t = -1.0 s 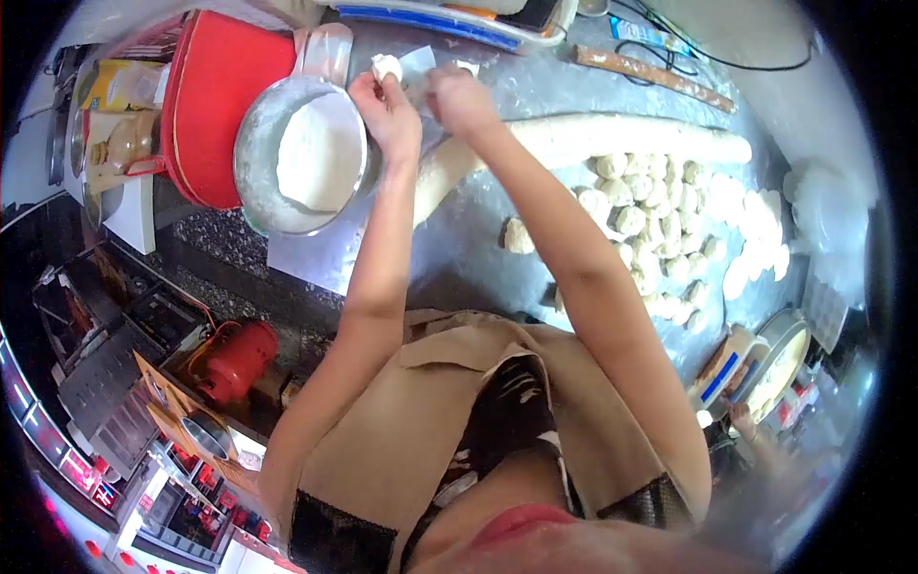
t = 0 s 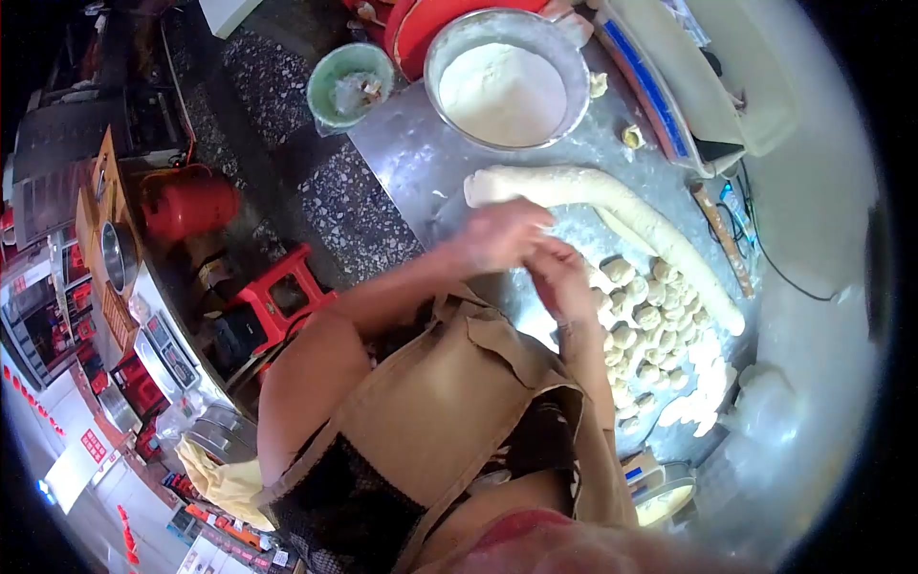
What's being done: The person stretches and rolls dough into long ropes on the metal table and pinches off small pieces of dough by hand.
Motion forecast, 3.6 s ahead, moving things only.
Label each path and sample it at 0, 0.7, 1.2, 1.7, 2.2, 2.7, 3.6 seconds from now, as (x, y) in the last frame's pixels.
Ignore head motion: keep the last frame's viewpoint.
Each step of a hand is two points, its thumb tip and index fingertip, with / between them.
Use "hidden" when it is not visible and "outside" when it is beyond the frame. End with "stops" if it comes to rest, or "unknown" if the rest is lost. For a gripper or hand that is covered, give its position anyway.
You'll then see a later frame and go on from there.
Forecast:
small yellow-brown filled dough piece: (633, 136) (635, 135) (654, 224) (628, 300) (644, 158) (650, 124) hidden
left hand: (530, 234)/(539, 220) outside (635, 194)/(638, 167) (611, 512)/(632, 502) (691, 378)/(702, 365) (624, 212)/(634, 187) (429, 530)/(429, 525)
right hand: (530, 249)/(520, 234) (622, 134)/(644, 142) (630, 215)/(659, 199) (620, 286)/(615, 281) (620, 154)/(633, 147) (618, 200)/(608, 194) (545, 315)/(545, 305)

